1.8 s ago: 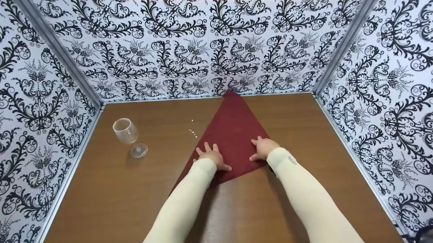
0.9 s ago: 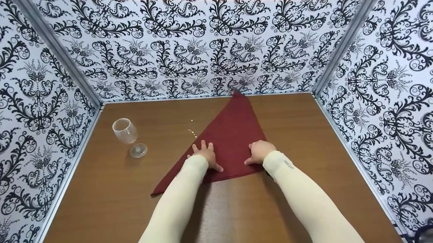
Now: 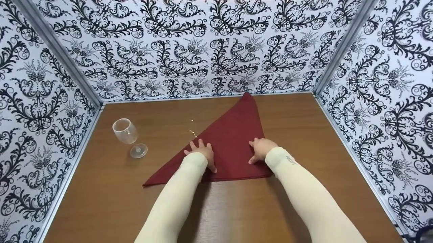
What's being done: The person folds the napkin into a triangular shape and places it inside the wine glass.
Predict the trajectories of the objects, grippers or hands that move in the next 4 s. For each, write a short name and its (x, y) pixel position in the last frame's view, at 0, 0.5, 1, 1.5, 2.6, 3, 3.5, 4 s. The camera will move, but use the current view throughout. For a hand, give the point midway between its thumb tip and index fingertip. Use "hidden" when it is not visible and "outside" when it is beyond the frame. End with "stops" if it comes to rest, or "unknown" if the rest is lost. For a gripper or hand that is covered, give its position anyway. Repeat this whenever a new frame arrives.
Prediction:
right hand: (251, 153) (248, 153) (247, 155) (245, 155) (245, 157) stops

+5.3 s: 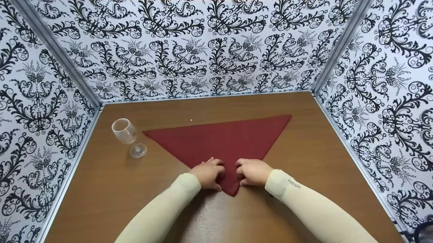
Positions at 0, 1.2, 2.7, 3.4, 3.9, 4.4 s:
left hand: (223, 185) (227, 180) (226, 185) (225, 181) (226, 184) (225, 176)
right hand: (242, 184) (234, 179) (237, 186) (236, 180) (237, 183) (236, 176)

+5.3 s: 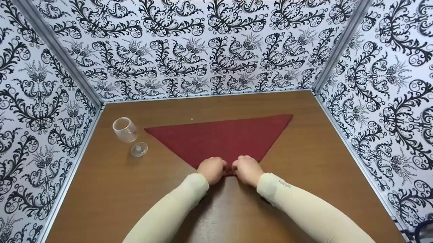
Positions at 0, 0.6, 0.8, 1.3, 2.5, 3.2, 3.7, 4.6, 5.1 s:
left hand: (226, 174) (226, 177) (226, 175) (227, 170) (224, 169) (224, 169) (223, 165) stops
right hand: (235, 174) (236, 176) (236, 176) (234, 170) (234, 170) (236, 169) (236, 166) stops

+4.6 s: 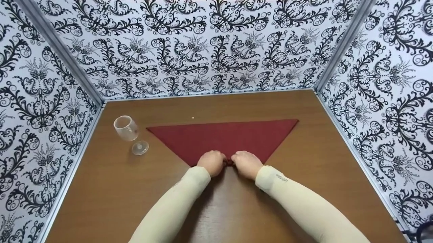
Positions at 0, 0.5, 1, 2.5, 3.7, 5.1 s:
left hand: (227, 165) (226, 162) (224, 162) (225, 160) (227, 159) (223, 156)
right hand: (237, 165) (236, 164) (237, 164) (237, 162) (234, 160) (237, 156)

